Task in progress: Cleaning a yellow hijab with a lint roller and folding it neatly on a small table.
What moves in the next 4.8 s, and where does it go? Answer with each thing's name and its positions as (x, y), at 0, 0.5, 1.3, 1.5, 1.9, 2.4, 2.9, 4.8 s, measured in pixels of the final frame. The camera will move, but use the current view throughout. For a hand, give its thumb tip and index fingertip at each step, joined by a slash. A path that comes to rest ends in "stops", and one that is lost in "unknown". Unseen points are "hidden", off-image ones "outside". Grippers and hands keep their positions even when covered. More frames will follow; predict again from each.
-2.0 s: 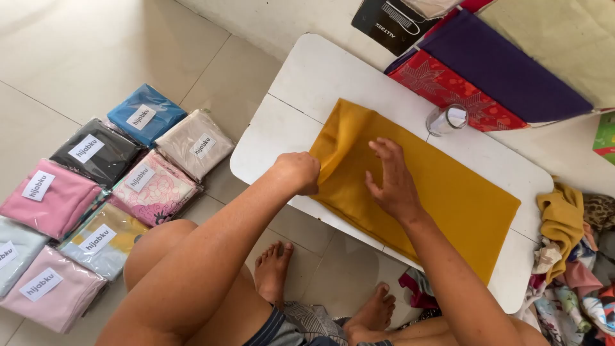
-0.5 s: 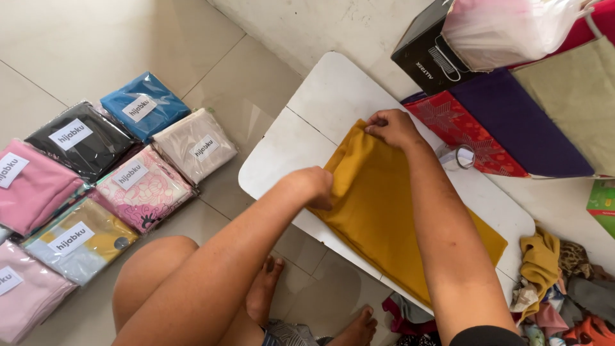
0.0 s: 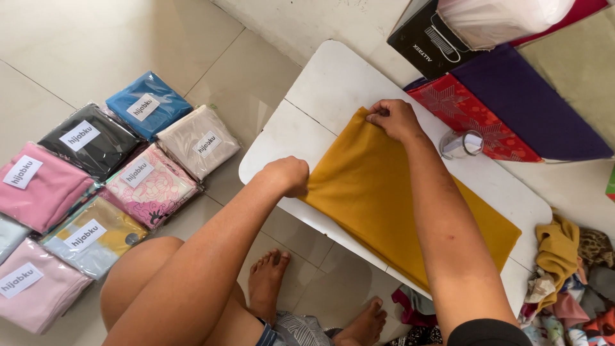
folded mustard yellow hijab: (404, 200) (410, 213) (430, 236) (428, 247) stops
blue lint roller: hidden hidden outside outside outside outside outside (491, 266)
left hand: (300, 194)/(295, 182) (319, 201)/(324, 184) (314, 209)/(306, 201) (357, 198)/(369, 174) (369, 194)/(368, 153) (371, 189)/(379, 152) (368, 208)/(384, 161) unknown
right hand: (371, 123)/(369, 117) (406, 204)/(411, 195) (464, 334)/(461, 321) (461, 299)/(468, 287) (440, 282)/(457, 260) (460, 257)/(484, 237) (460, 262)/(492, 237) (509, 288)/(515, 279)

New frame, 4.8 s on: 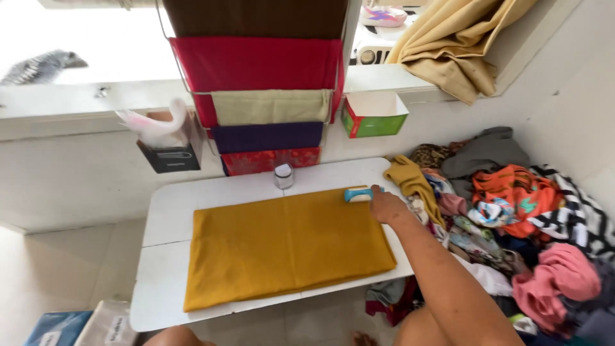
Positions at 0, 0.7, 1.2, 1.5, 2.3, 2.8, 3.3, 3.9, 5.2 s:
folded mustard yellow hijab: (288, 245) (288, 245) (288, 245) (288, 245) (288, 245) (288, 245) (288, 245) (266, 225) (275, 220)
blue lint roller: (360, 195) (345, 171) (343, 186) (338, 186) (345, 159) (357, 108) (384, 103) stops
right hand: (373, 197)/(377, 188) (361, 189)/(360, 176) (365, 192)/(359, 180) (364, 193)/(356, 180) (361, 175)/(357, 162) (384, 141)/(380, 116) (370, 121)/(398, 90) (368, 243)/(376, 240) (382, 241)/(380, 237)

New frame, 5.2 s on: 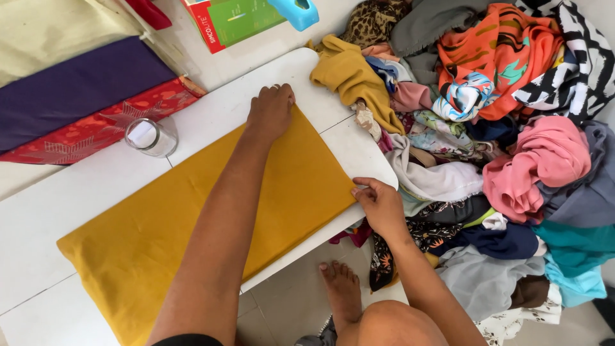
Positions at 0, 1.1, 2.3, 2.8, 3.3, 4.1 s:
folded mustard yellow hijab: (202, 213) (207, 228) stops
blue lint roller: (296, 10) (296, 10) (296, 10) outside outside (309, 168)
left hand: (290, 99)/(289, 103) (178, 286)/(140, 247) unknown
right hand: (357, 192)/(354, 185) (297, 212)/(291, 165) (254, 128)/(248, 83) outside (331, 124)/outside (331, 183)/(329, 161)

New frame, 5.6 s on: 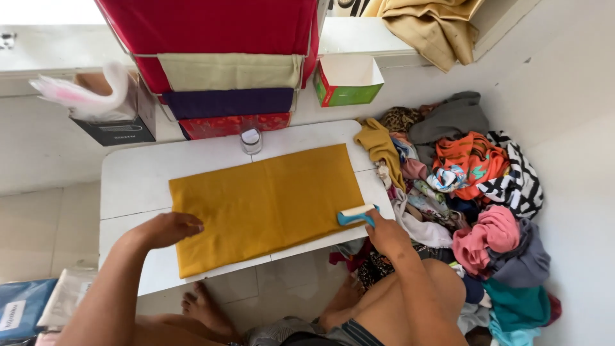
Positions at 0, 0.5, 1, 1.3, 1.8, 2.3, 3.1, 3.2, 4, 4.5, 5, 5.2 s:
blue lint roller: (357, 214) (334, 159) (310, 176) (249, 190) (206, 193) (193, 192) (178, 228) (195, 211) (226, 209) (349, 186) (264, 197) (221, 228)
left hand: (199, 229)/(197, 225) (197, 237)/(193, 226) (184, 242)/(178, 231) (165, 229)/(160, 217) (163, 232)/(156, 222) (162, 232)/(155, 223) (155, 232)/(150, 223) (157, 232)/(152, 224) (155, 255)/(174, 242) (155, 257)/(172, 249) (185, 236)/(187, 225) (187, 236)/(192, 224)
right hand: (373, 226)/(371, 216) (343, 179)/(343, 164) (333, 169)/(321, 165) (268, 182)/(255, 181) (220, 181)/(207, 182) (221, 184)/(205, 182) (199, 223)/(185, 222) (222, 210)/(207, 206) (253, 204)/(240, 204) (372, 184)/(359, 181) (286, 196)/(274, 195) (242, 224)/(231, 226)

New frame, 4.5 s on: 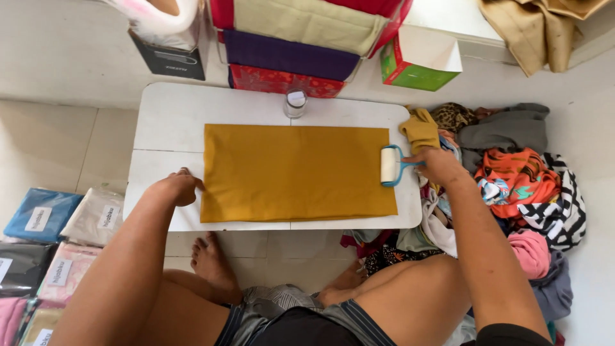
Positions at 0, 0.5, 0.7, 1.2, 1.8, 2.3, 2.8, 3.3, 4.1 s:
blue lint roller: (392, 165) (305, 158) (257, 181) (385, 184) (329, 197) (213, 203) (339, 200) (406, 191) (386, 146)
left hand: (187, 194)/(203, 190) (220, 181)/(222, 170) (221, 181)/(227, 170) (217, 197)/(224, 187) (216, 184)/(218, 173) (208, 185)/(212, 175) (213, 207)/(221, 200) (221, 193)/(224, 184) (219, 190)/(217, 174)
right hand: (418, 169)/(405, 162) (328, 162)/(316, 159) (279, 181)/(268, 180) (404, 180)/(390, 177) (348, 197)/(335, 195) (241, 200)/(220, 202) (369, 207)/(354, 199) (423, 210)/(415, 193) (395, 162)/(395, 149)

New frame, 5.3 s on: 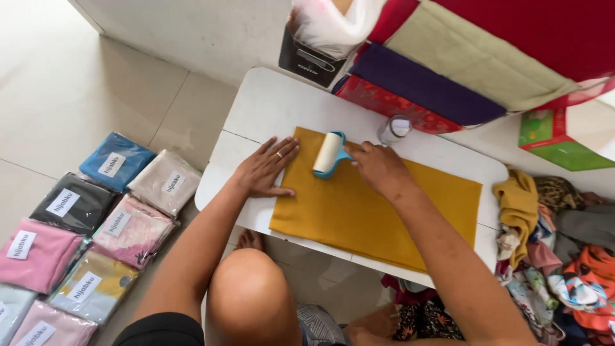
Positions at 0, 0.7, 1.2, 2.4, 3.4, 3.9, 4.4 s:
blue lint roller: (331, 155) (310, 154) (340, 163) (335, 159) (452, 188) (476, 191) (453, 233)
left hand: (295, 198)/(298, 148) (287, 172)/(296, 139) (292, 179)/(294, 147) (287, 177)/(295, 153) (306, 172)/(300, 143) (308, 176)/(304, 148) (299, 192)/(292, 159)
right hand: (354, 162)/(346, 150) (334, 157)/(323, 147) (370, 171)/(354, 154) (365, 170)/(353, 154) (462, 213)/(462, 211) (477, 207)/(481, 202) (467, 250)/(470, 238)

